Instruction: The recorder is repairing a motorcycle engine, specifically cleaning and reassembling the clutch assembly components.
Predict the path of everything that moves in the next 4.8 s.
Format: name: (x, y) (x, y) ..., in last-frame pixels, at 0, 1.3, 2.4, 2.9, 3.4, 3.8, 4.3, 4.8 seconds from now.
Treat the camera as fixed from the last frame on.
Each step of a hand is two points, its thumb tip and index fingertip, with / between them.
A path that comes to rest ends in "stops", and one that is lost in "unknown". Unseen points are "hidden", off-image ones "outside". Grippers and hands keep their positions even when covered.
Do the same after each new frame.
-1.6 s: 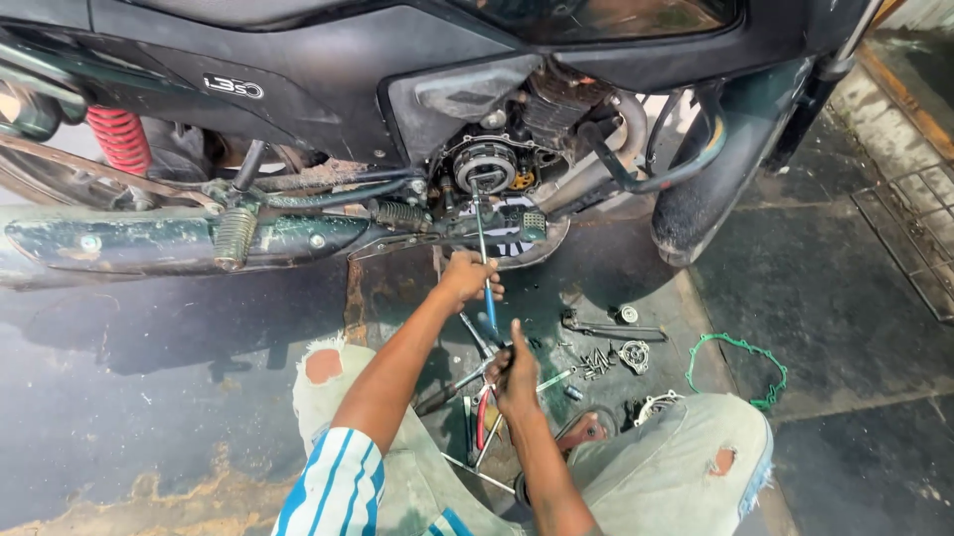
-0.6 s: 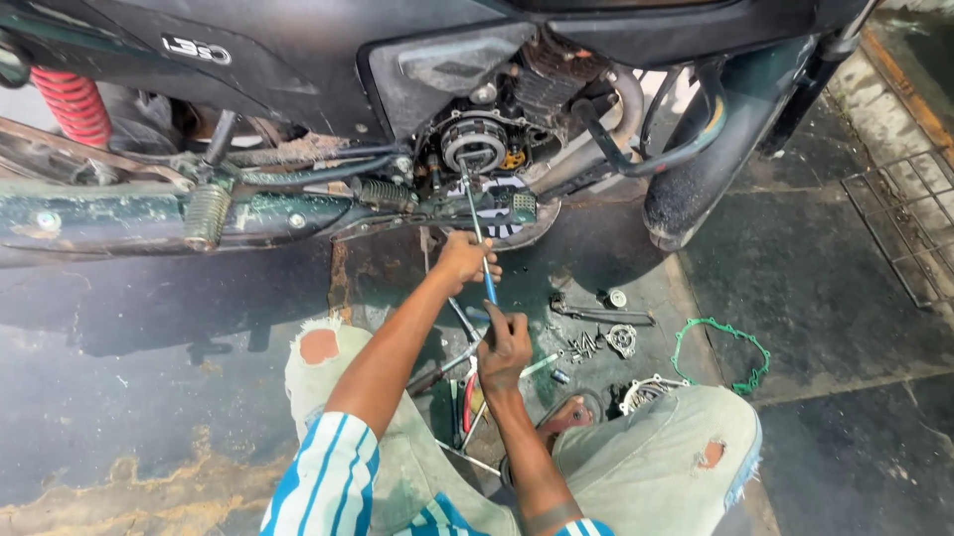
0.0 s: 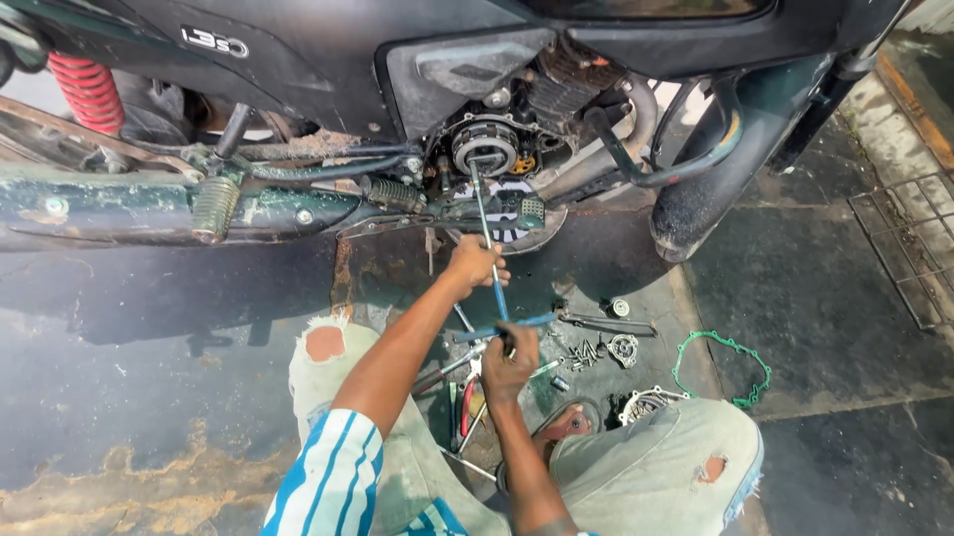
left hand: (500, 242)/(498, 247) (503, 245)/(498, 248) (509, 283)/(503, 289) (510, 279)/(506, 281) (510, 276)/(505, 277) (511, 269)/(507, 268) (506, 254)/(503, 260) (507, 255)/(507, 263)
right hand: (503, 332)/(512, 322) (506, 316)/(500, 318) (508, 326)/(504, 328) (512, 324)/(511, 328) (511, 321)/(510, 328) (521, 327)/(519, 328) (502, 329)/(504, 328) (509, 333)/(490, 331)

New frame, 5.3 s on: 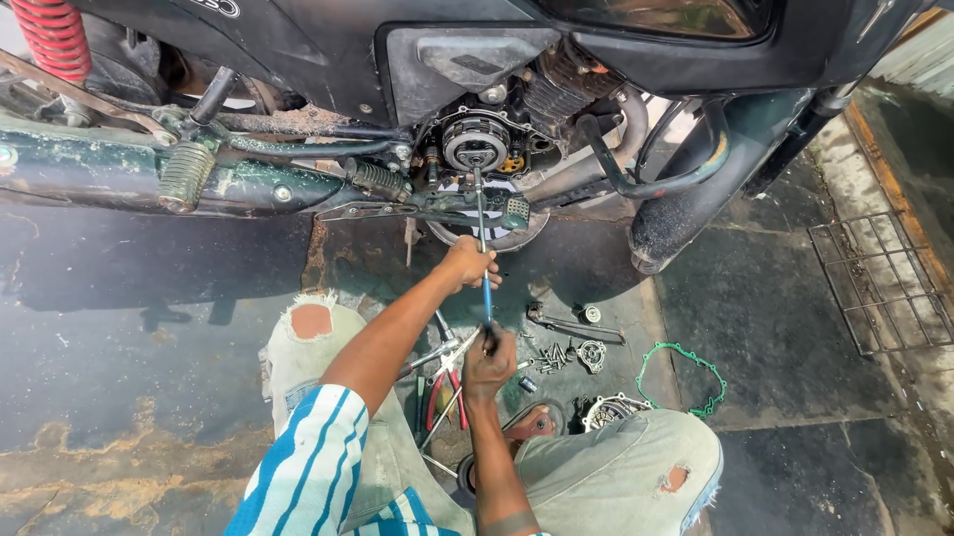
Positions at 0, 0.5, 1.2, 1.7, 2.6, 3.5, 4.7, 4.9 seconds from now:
blue T-handle socket wrench: (483, 256) (481, 252) (482, 256) (480, 259) (472, 251) (472, 251) stops
left hand: (493, 253)/(490, 258) (490, 249)/(489, 257) (489, 249)/(488, 258) (488, 254)/(486, 261) (481, 241)/(478, 251) (483, 250)/(479, 257) (481, 239)/(479, 247) (478, 243)/(472, 247)
right hand: (484, 330)/(486, 338) (474, 338)/(490, 322) (456, 337)/(466, 332) (491, 324)/(484, 325) (485, 315)/(478, 316) (484, 329)/(476, 342) (462, 331)/(483, 317) (485, 335)/(476, 335)

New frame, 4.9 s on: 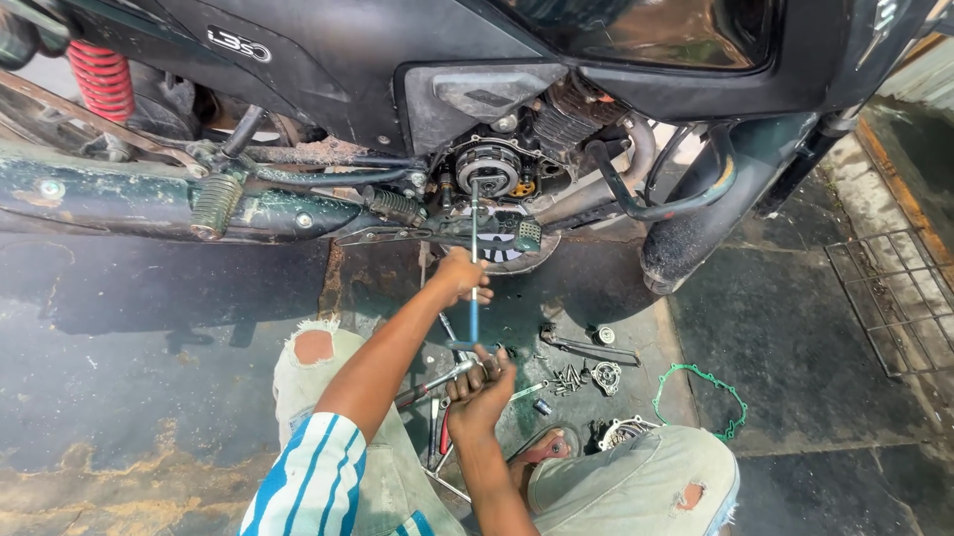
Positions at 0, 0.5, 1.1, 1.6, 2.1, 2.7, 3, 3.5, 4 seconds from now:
blue T-handle socket wrench: (474, 268) (485, 273) (479, 269) (480, 270) (490, 271) (498, 271) stops
left hand: (488, 260)/(482, 264) (493, 252)/(492, 263) (488, 245)/(487, 257) (488, 246)/(485, 254) (499, 254)/(493, 259) (502, 253)/(493, 247) (505, 259)/(498, 253) (516, 282)/(511, 283) (514, 275)/(510, 280)
right hand: (495, 350)/(485, 351) (467, 361)/(465, 362) (457, 360)/(456, 354) (465, 352)/(489, 350) (484, 346)/(497, 333) (506, 337)/(492, 338) (511, 332)/(497, 333) (502, 347)/(511, 346) (505, 340)/(478, 335)

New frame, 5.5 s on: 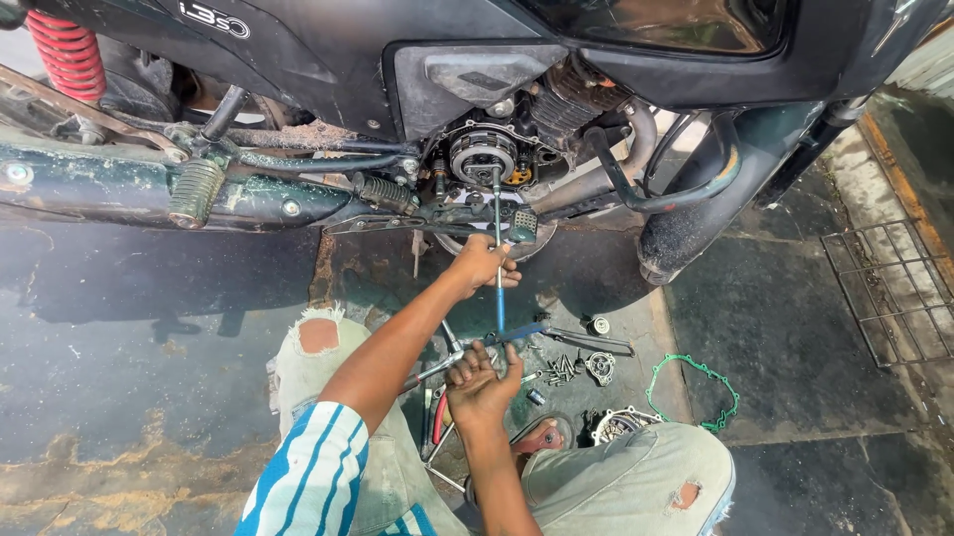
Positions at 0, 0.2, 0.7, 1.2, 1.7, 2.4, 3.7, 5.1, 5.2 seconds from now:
left hand: (508, 245)/(505, 248) (511, 254)/(506, 255) (515, 270)/(508, 271) (510, 260)/(507, 266) (512, 257)/(514, 265) (503, 232)/(505, 231) (505, 214)/(496, 195) (497, 221)/(482, 204) (496, 208)/(476, 194)
right hand: (497, 349)/(484, 346) (508, 335)/(498, 332) (505, 333)/(502, 331) (494, 340)/(501, 331) (517, 294)/(514, 299) (494, 292)/(488, 282) (500, 305)/(495, 290) (487, 299)/(481, 288) (489, 300)/(482, 286)

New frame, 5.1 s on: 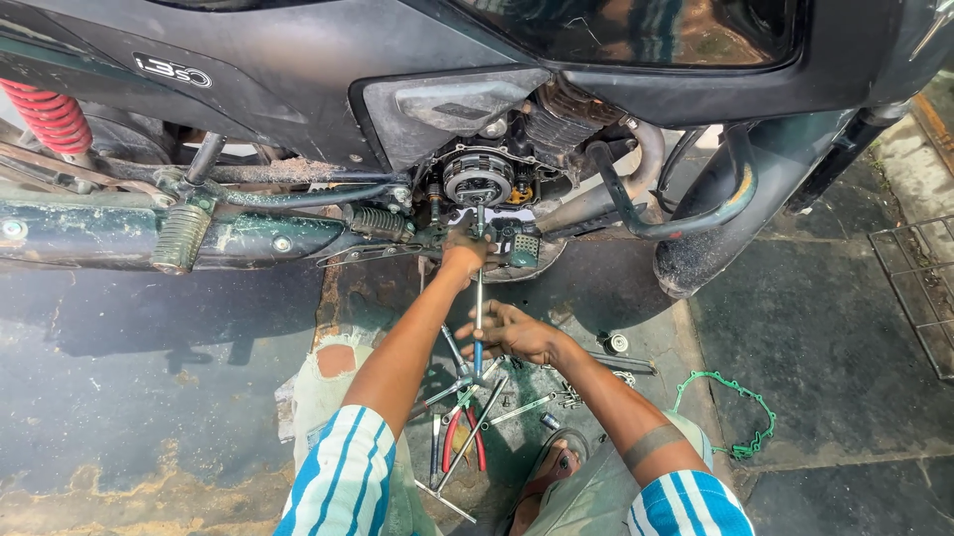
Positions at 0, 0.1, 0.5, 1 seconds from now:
left hand: (489, 240)/(474, 221) (485, 228)/(466, 212) (468, 185)/(483, 205) (476, 186)/(481, 200)

